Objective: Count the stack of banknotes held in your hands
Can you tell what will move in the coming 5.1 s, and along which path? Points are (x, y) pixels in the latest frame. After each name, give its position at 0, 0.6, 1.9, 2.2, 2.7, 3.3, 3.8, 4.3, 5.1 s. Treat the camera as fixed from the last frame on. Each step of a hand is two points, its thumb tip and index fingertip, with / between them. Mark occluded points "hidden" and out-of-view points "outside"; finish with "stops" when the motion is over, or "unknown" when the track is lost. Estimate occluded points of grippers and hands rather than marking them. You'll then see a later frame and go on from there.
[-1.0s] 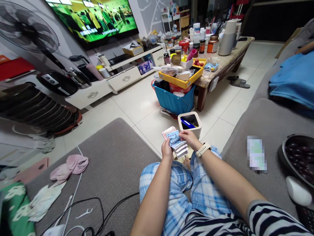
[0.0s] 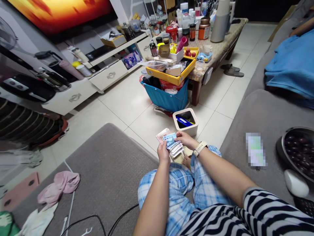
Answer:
stack of banknotes: (171, 142) (173, 143) (172, 152) (173, 152) (174, 151) (173, 150) (172, 150) (173, 151) (175, 149)
left hand: (166, 140)/(166, 138) (169, 144)/(170, 141) (165, 146)/(168, 144) (167, 146)/(168, 143) (167, 146)/(170, 143) (165, 145)/(168, 142) (164, 145)/(167, 142) (165, 145)/(167, 142) (168, 144)/(169, 142)
right hand: (173, 140)/(176, 137) (176, 142)/(180, 141) (176, 142)/(176, 145) (175, 142)/(179, 143) (176, 141)/(179, 142) (175, 142)/(178, 141) (175, 143)/(178, 143) (177, 141)/(178, 142) (177, 139)/(180, 140)

